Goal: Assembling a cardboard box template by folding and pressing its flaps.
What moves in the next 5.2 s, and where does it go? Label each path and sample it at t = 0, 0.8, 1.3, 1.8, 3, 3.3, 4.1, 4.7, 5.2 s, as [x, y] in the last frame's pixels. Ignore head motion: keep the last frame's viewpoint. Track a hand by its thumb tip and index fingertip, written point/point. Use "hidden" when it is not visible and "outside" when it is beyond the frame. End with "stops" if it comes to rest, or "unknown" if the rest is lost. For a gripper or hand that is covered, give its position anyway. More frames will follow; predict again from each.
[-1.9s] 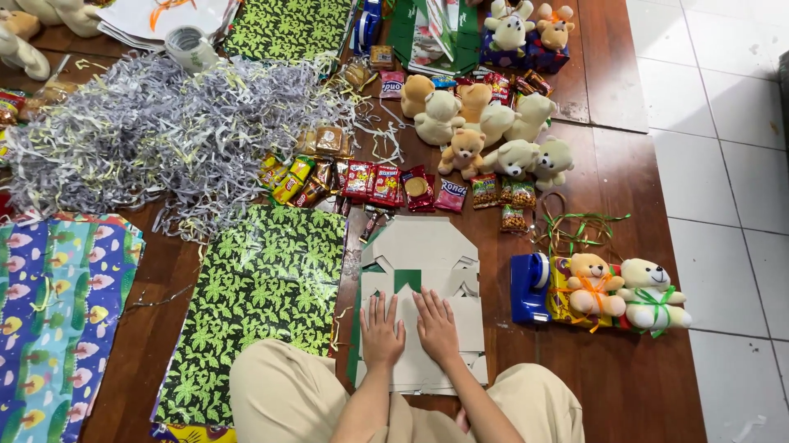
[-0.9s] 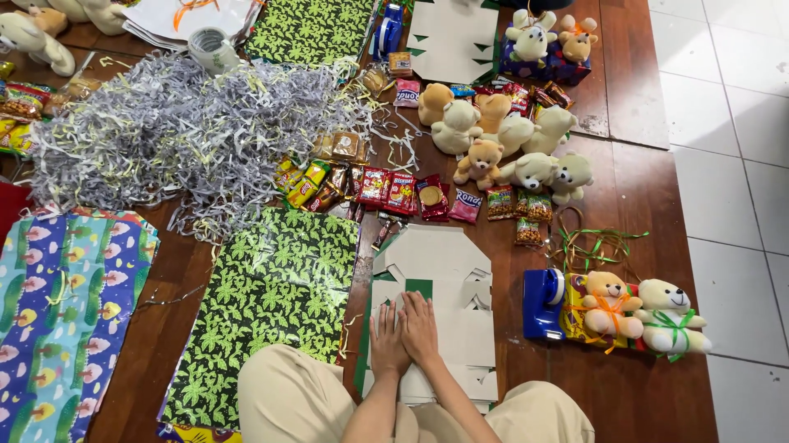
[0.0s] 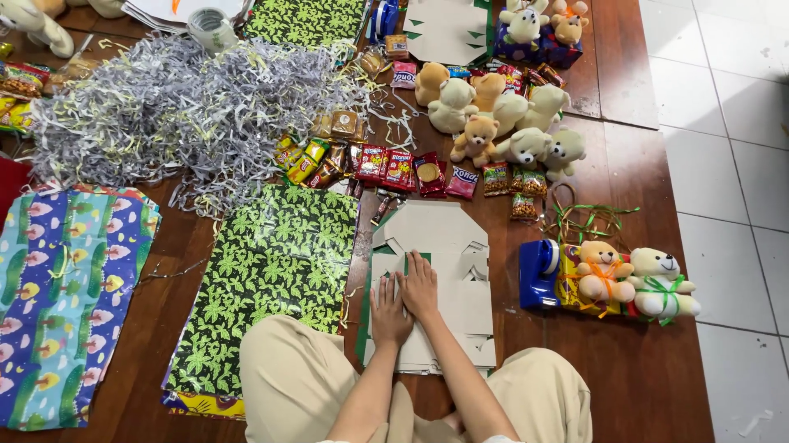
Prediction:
left hand: [410, 305]/[407, 278] [413, 302]/[403, 277] [411, 303]/[406, 278] [412, 288]/[410, 275] [413, 287]/[411, 264] [409, 289]/[403, 264] [405, 293]/[388, 283] [407, 298]/[399, 288] [439, 291]/[431, 268]
right hand: [394, 271]/[407, 254] [404, 286]/[413, 272] [407, 288]/[416, 263] [413, 276]/[413, 256] [473, 285]/[476, 263] [485, 277]/[490, 260] [462, 285]/[467, 263] [462, 291]/[460, 263] [445, 282]/[460, 259]

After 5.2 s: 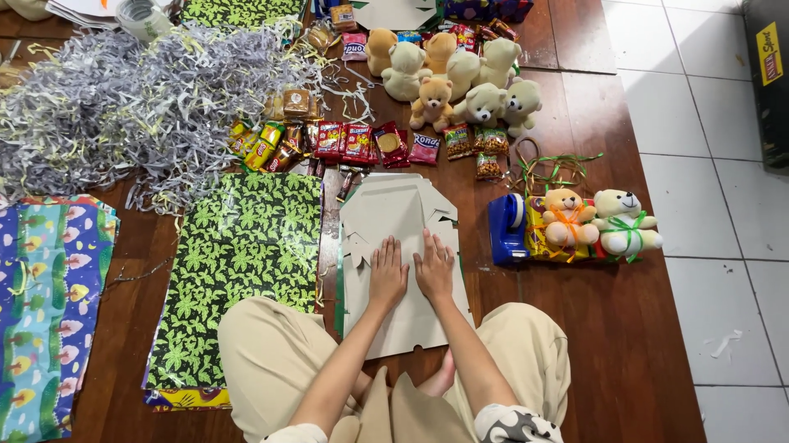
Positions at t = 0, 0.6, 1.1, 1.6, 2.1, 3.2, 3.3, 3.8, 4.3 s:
left hand: [408, 263]/[399, 241] [407, 254]/[404, 232] [412, 255]/[408, 230] stops
right hand: [412, 253]/[425, 229] [414, 253]/[421, 246] [428, 251]/[433, 235] [426, 245]/[426, 235] [433, 227]/[426, 210] [423, 223]/[423, 203] [420, 224]/[424, 203] [428, 218]/[422, 197] [429, 211]/[424, 198]

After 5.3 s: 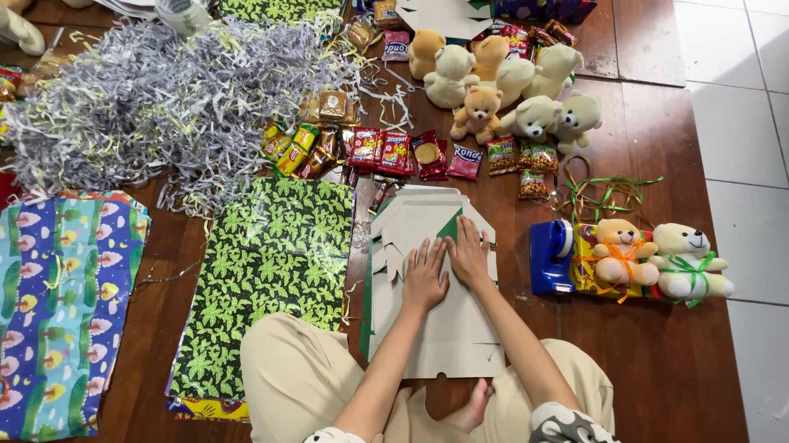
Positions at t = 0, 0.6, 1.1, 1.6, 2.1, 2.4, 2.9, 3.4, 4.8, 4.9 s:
left hand: [448, 273]/[446, 242] [447, 276]/[447, 245] [446, 273]/[445, 242] [446, 275]/[448, 243] [446, 274]/[447, 243] [445, 274]/[448, 243] [445, 274]/[446, 244] [445, 273]/[447, 244] [400, 262]/[378, 245] [402, 260]/[377, 245]
right hand: [445, 237]/[458, 219] [445, 277]/[459, 250] [431, 243]/[449, 221] [451, 243]/[447, 238] [444, 256]/[458, 230] [445, 276]/[459, 250] [435, 232]/[452, 209] [439, 278]/[453, 257] [435, 275]/[456, 248] [434, 275]/[456, 248]

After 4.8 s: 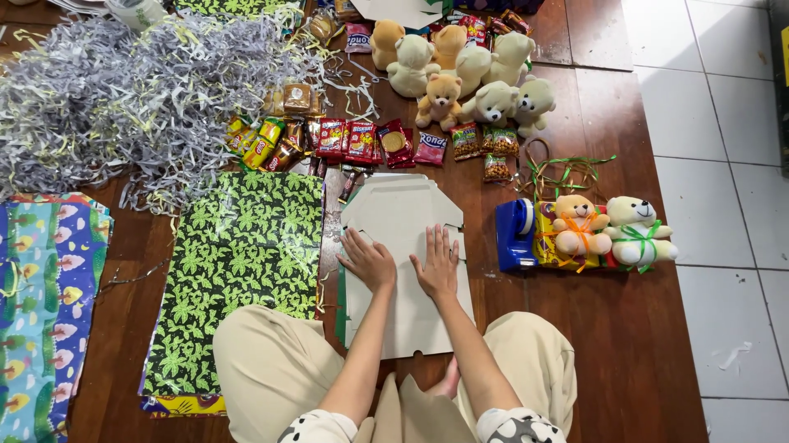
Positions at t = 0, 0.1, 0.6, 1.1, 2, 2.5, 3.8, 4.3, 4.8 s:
left hand: [374, 244]/[352, 228] [376, 242]/[350, 228] [376, 238]/[358, 223] [357, 220]/[356, 220] [400, 248]/[398, 226] [402, 253]/[392, 226] [405, 255]/[396, 230] [406, 258]/[396, 231] [401, 256]/[387, 232]
right hand: [408, 254]/[427, 228] [407, 254]/[427, 227] [409, 251]/[426, 227] [410, 251]/[426, 227] [409, 251]/[424, 227] [410, 251]/[424, 228] [394, 233]/[384, 221] [387, 237]/[383, 224] [384, 232]/[386, 219]

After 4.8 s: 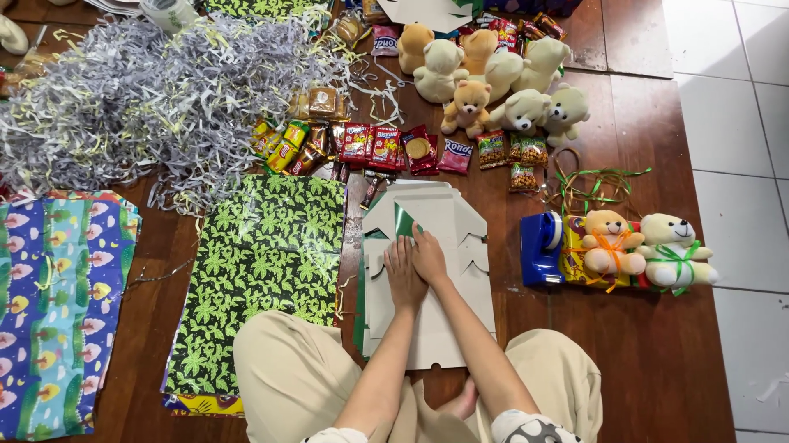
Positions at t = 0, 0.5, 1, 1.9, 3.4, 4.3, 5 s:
left hand: [423, 264]/[409, 240] [421, 274]/[415, 245] [429, 265]/[418, 243] [418, 278]/[405, 255] [418, 290]/[407, 261] stops
right hand: [407, 240]/[408, 226] [396, 253]/[403, 237] [385, 223]/[398, 210] [386, 219]/[398, 200] [396, 262]/[402, 242] [401, 255]/[398, 244] [394, 212]/[400, 203]

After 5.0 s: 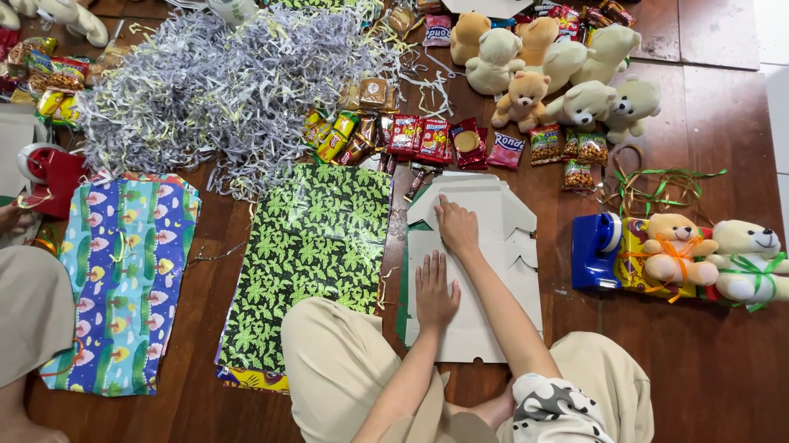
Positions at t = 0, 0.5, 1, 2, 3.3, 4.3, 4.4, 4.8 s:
left hand: [455, 281]/[444, 255] [455, 280]/[443, 254] [455, 280]/[443, 254] [450, 281]/[446, 260] [466, 225]/[453, 200] stops
right hand: [435, 204]/[441, 196] [429, 228]/[441, 207] [457, 239]/[451, 233] [493, 204]/[490, 195] [478, 210]/[491, 195] [477, 215]/[475, 197] [477, 216]/[473, 198] [474, 217]/[462, 196]

